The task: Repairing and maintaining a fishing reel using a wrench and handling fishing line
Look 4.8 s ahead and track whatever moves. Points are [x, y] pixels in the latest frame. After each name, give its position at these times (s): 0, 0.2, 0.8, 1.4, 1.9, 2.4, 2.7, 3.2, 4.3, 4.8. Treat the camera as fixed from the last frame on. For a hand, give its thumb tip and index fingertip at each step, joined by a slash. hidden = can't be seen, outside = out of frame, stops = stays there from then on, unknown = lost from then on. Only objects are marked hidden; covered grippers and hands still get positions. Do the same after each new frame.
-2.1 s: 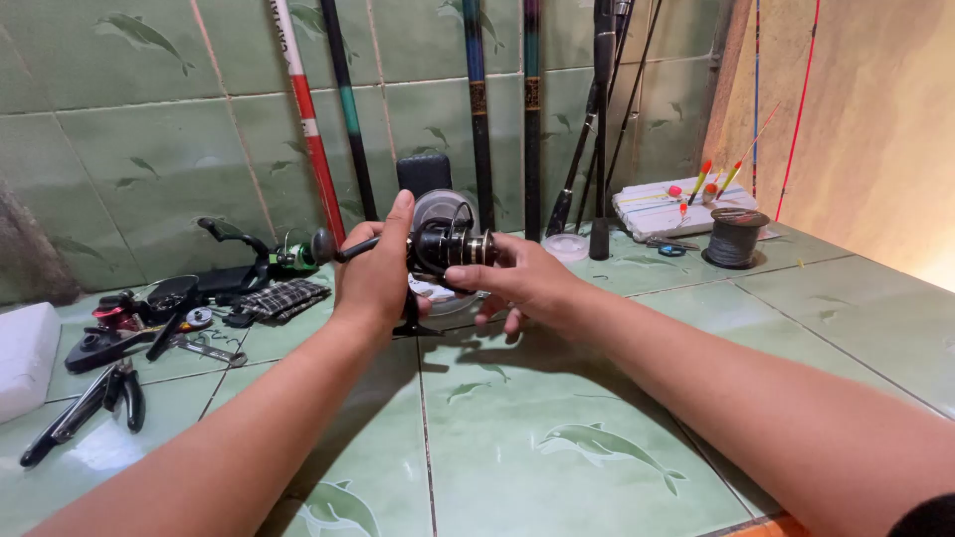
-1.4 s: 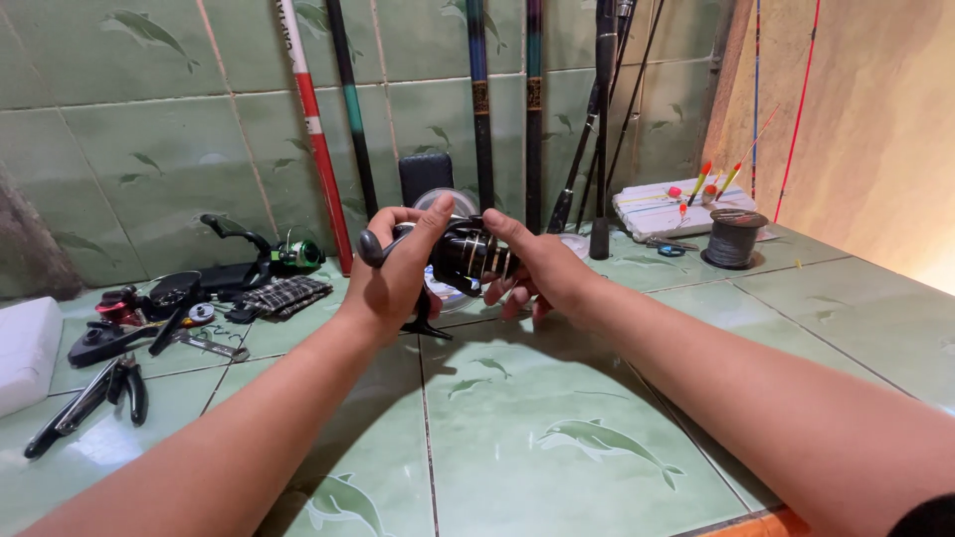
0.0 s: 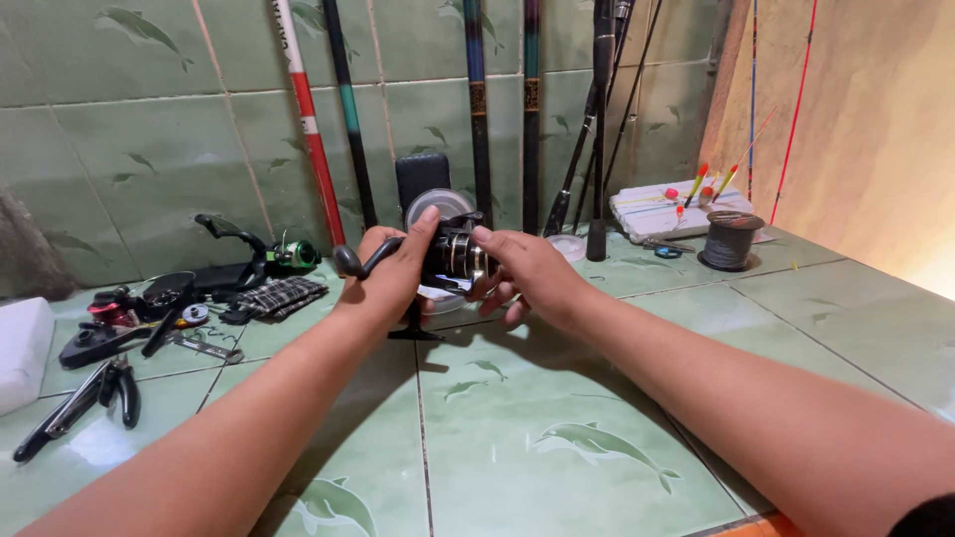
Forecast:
black spinning reel: [436, 255] [431, 252] [422, 245] [424, 252] [436, 246] [418, 243] [410, 256] stops
black and gold reel spool: [469, 258] [459, 251] [450, 244] [452, 250] [475, 245] [455, 242] [452, 254] stops
left hand: [441, 217]/[418, 251] [438, 212]/[423, 252] [426, 209]/[406, 242] [420, 212]/[396, 232] [443, 233]/[409, 227] [429, 261]/[398, 227] [415, 273]/[382, 241] stops
right hand: [475, 230]/[470, 250] [468, 231]/[464, 258] [464, 238]/[457, 239] [475, 244]/[485, 270] [459, 276]/[475, 272] [470, 241]/[468, 256] [477, 247]/[476, 248] [489, 265]/[483, 245] [481, 255]/[476, 259] [492, 249]/[485, 257]

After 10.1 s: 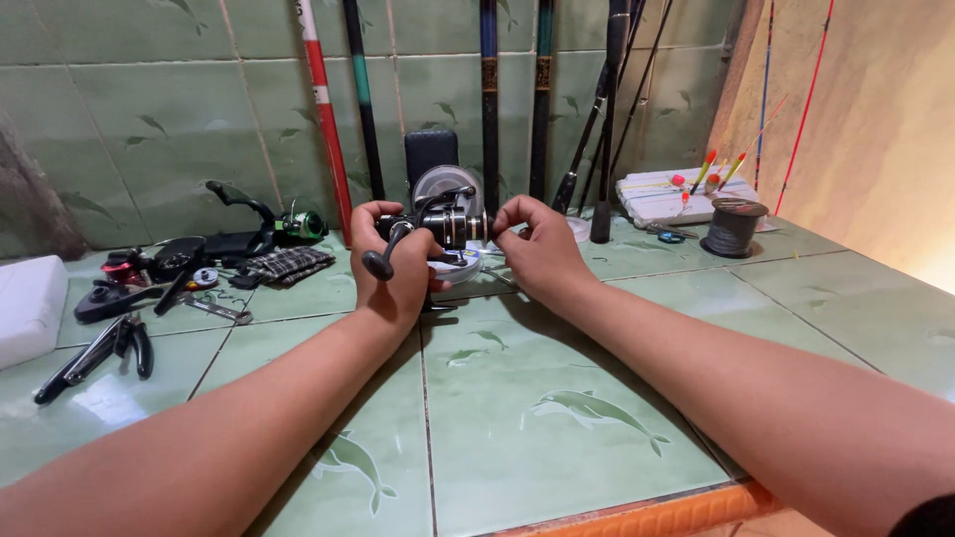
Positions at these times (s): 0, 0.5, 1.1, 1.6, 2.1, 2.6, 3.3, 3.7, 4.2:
left hand: [426, 244]/[398, 212] [429, 227]/[402, 195] [431, 226]/[406, 192] [431, 229]/[407, 194] [419, 228]/[399, 192] [420, 230]/[397, 193] stops
right hand: [500, 235]/[491, 229] [499, 220]/[490, 208] [502, 215]/[490, 203] [507, 212]/[492, 210] [500, 232]/[491, 222] [493, 223]/[484, 209] [494, 225]/[486, 213] [495, 217]/[487, 213] [493, 202]/[486, 210]

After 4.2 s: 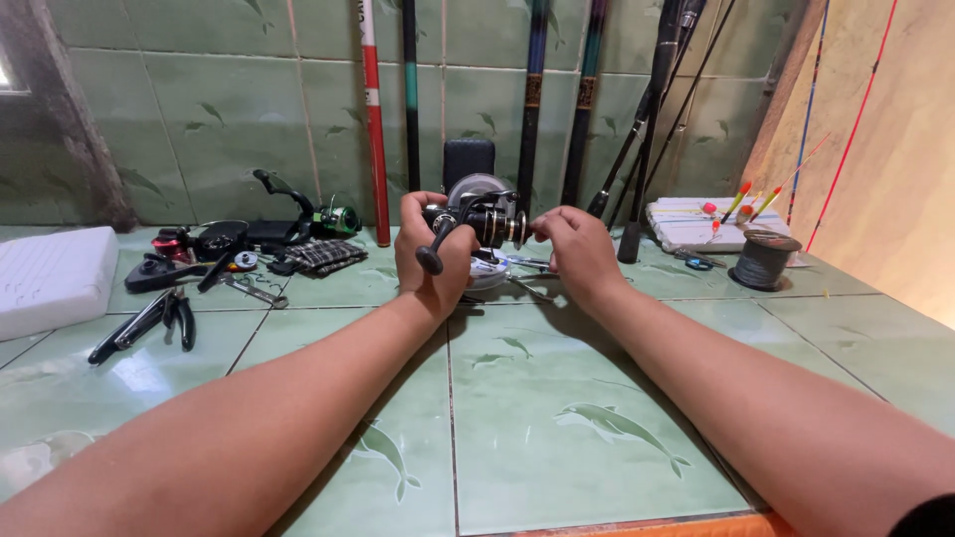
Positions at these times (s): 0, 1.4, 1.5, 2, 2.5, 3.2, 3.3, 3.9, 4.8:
right hand: [538, 220]/[530, 227] [541, 238]/[534, 229] [541, 232]/[534, 224] [539, 229]/[531, 225] [539, 233]/[532, 226] [538, 233]/[530, 219] [535, 242]/[526, 235] [538, 240]/[528, 231] [544, 231]/[530, 222]

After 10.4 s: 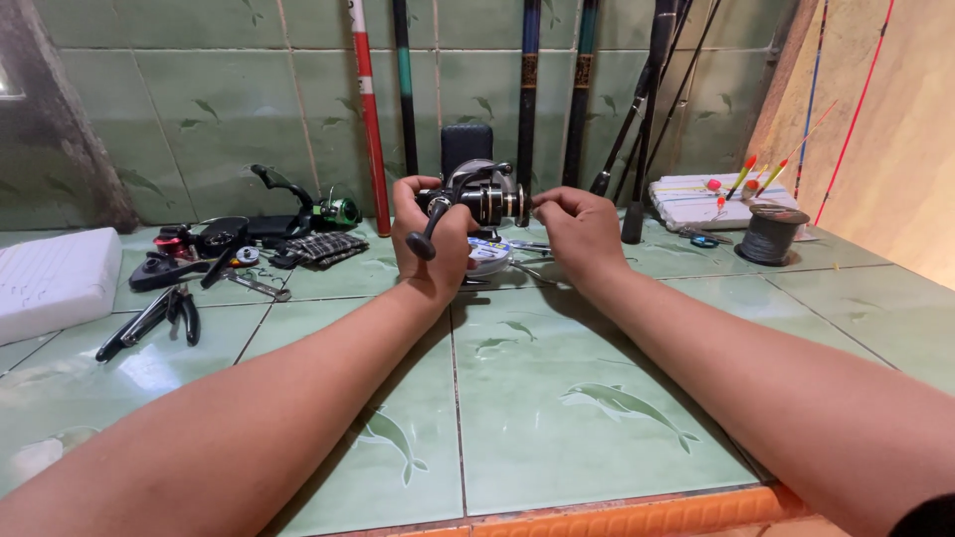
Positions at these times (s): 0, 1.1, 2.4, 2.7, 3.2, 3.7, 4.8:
black spinning reel: [460, 204] [460, 205] [441, 208] [441, 208] [451, 208] [437, 205] [453, 212]
black and gold reel spool: [507, 204] [504, 207] [482, 194] [480, 194] [518, 205] [587, 176] [665, 245]
small black drag knob: [531, 206] [528, 210] [579, 242] [585, 246] hidden hidden [587, 246]
right hand: [545, 208]/[529, 199] [531, 213]/[520, 212] [585, 239]/[584, 235] [587, 228]/[591, 228] [521, 200]/[522, 189] [598, 169]/[564, 187] [626, 171]/[638, 180]

